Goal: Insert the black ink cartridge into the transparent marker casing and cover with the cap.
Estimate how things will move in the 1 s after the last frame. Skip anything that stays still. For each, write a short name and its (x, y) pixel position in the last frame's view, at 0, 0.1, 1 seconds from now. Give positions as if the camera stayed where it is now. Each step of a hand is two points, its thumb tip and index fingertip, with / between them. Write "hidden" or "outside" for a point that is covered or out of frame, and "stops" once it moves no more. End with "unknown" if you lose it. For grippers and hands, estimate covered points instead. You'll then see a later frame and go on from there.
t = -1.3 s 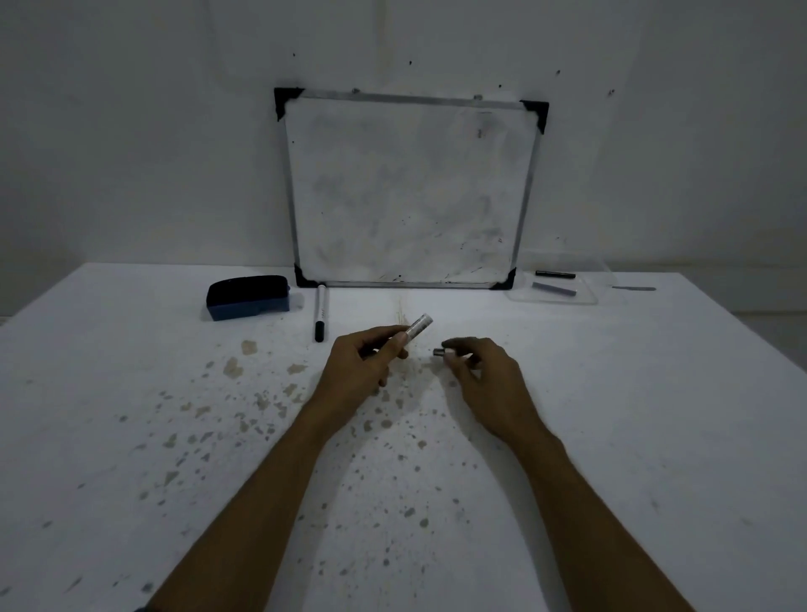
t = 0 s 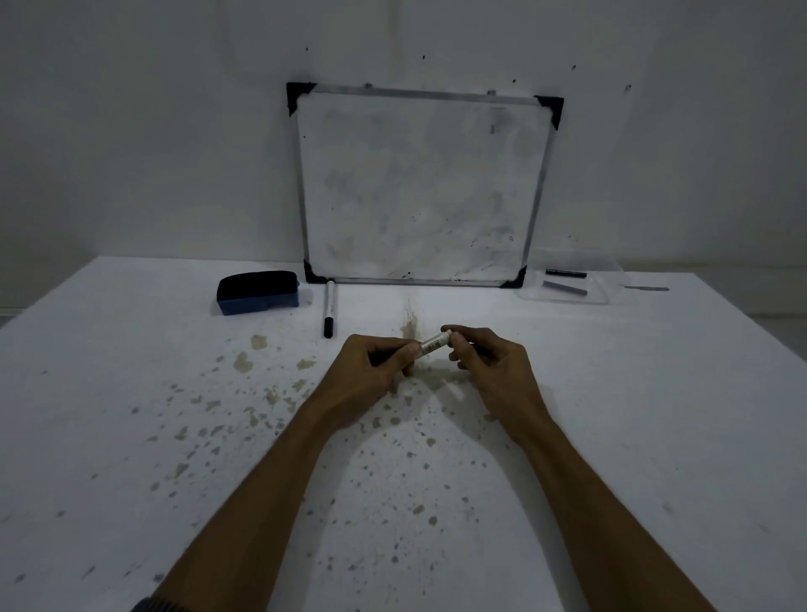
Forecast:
transparent marker casing with black cap: (421, 350) (419, 350) (346, 333)
left hand: (413, 344)/(420, 360) (413, 342)/(420, 360) (315, 310)/(319, 324)
right hand: (456, 337)/(448, 327) (455, 336)/(446, 326) (344, 342)/(349, 348)

